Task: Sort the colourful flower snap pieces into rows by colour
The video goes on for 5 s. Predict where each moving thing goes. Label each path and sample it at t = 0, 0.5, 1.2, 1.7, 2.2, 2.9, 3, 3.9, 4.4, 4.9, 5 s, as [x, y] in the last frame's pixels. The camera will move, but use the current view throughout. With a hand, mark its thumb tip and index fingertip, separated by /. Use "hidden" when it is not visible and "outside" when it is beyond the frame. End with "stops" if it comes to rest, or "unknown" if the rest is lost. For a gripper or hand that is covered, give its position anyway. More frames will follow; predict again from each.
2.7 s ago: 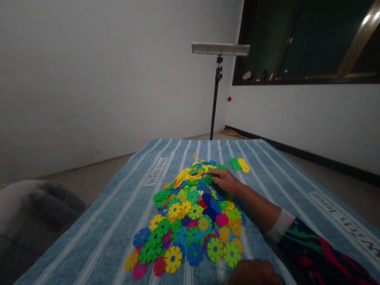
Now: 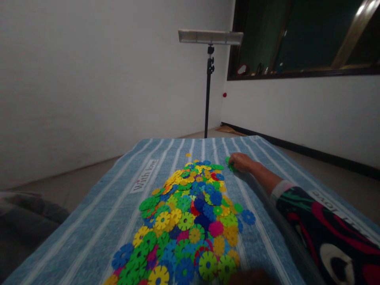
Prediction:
right hand: [229, 166]/[227, 162] [232, 170]/[229, 170] [238, 201]/[234, 195] [225, 206]/[222, 195] [205, 195]/[204, 187] [204, 203]/[202, 192] [207, 208]/[204, 199] [240, 235]/[233, 233] stops

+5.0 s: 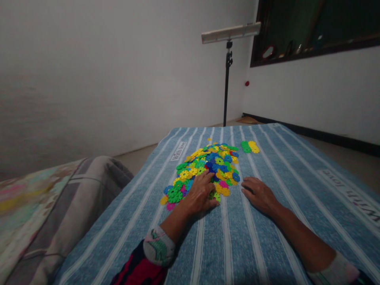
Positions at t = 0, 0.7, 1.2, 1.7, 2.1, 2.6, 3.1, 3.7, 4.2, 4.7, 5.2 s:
yellow flower snap piece: hidden hidden hidden hidden [184, 171] [208, 180] [218, 187] [230, 196] [230, 196] [230, 192] [229, 192]
yellow flower snap piece: hidden hidden hidden hidden hidden hidden hidden hidden [192, 174] [198, 173] [226, 189]
left hand: [218, 205]/[214, 193] [200, 185]/[197, 185] [185, 176]/[183, 177] [188, 179]/[185, 180] [187, 176]/[186, 176] [212, 181]/[210, 183] [226, 194]/[226, 185] [192, 176]/[190, 175] [193, 177]/[191, 173] [200, 172]/[201, 173] [222, 186]/[222, 190]
right hand: [244, 189]/[240, 188] [244, 190]/[240, 188] [244, 190]/[240, 189] [244, 191]/[240, 188] [244, 190]/[240, 188] [234, 195]/[230, 182] [227, 200]/[219, 191] [231, 200]/[227, 192] [231, 199]/[227, 192] [228, 196]/[226, 186] [226, 199]/[224, 186]

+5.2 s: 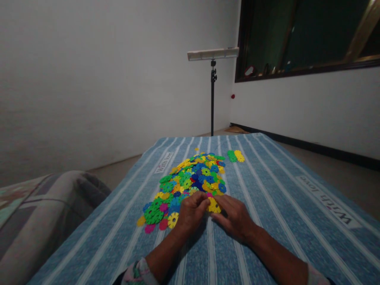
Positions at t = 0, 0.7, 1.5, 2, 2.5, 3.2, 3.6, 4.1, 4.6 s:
yellow flower snap piece: [216, 207] [217, 211] [224, 200] [243, 159] [241, 160] stops
yellow flower snap piece: [212, 204] [214, 207] [223, 198] [243, 158] [241, 158] stops
left hand: [208, 201]/[208, 205] [214, 209]/[215, 201] [217, 212]/[218, 203] [215, 213]/[219, 215] [215, 217]/[219, 217] [214, 220]/[219, 220] [215, 220]/[219, 219] [215, 220]/[219, 220] [206, 213]/[208, 216]
right hand: [212, 215]/[211, 201] [213, 216]/[211, 205] [227, 197]/[225, 195] [245, 158]/[245, 157] [242, 157]/[243, 155] [238, 162]/[241, 158] [239, 161]/[242, 157] [240, 163]/[243, 157] [236, 182]/[236, 174]

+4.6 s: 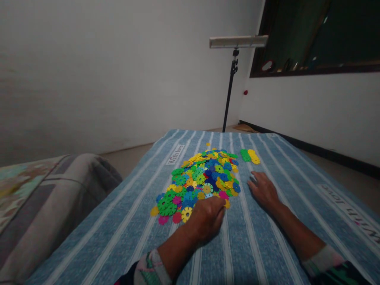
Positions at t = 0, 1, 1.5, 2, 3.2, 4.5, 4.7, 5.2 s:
yellow flower snap piece: [187, 215] [190, 218] [190, 222] [190, 222] [192, 230] [203, 215] [214, 215] [228, 214]
left hand: [221, 209]/[222, 213] [191, 213]/[192, 210] [191, 212]/[191, 209] [192, 215]/[192, 209] [195, 225]/[193, 220] [197, 213]/[204, 214] [207, 212]/[213, 212] [216, 205]/[218, 205]
right hand: [250, 181]/[250, 173] [239, 206]/[235, 203] [239, 206]/[235, 204] [239, 206]/[236, 205] [239, 206]/[236, 207] [240, 207]/[236, 207] [233, 215]/[230, 207] [232, 216]/[227, 213]

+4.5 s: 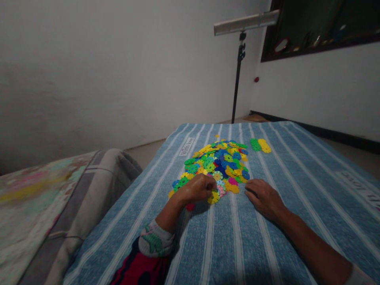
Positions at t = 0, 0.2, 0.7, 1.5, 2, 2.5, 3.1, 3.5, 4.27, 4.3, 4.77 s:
yellow flower snap piece: [213, 197] [222, 197] [235, 196] [240, 193] [240, 193] [240, 193] [240, 193] [240, 192] [236, 190] stops
yellow flower snap piece: hidden hidden hidden hidden hidden hidden [190, 178] [186, 169] [233, 187] [234, 187] [237, 187]
left hand: [207, 195]/[214, 196] [217, 194]/[222, 195] [224, 188]/[227, 189] [184, 181]/[186, 177] [189, 176]/[187, 176] [191, 175]/[189, 173] [195, 172]/[190, 175] [187, 164]/[185, 168] [232, 183]/[233, 187] [232, 183]/[234, 187] [233, 185]/[236, 188]
right hand: [247, 191]/[244, 191] [241, 197]/[238, 191] [240, 197]/[235, 195] [243, 194]/[239, 192] [243, 194]/[238, 192] [243, 194]/[238, 192] [243, 193]/[238, 191] [243, 193]/[238, 192] [239, 189]/[233, 186] stops

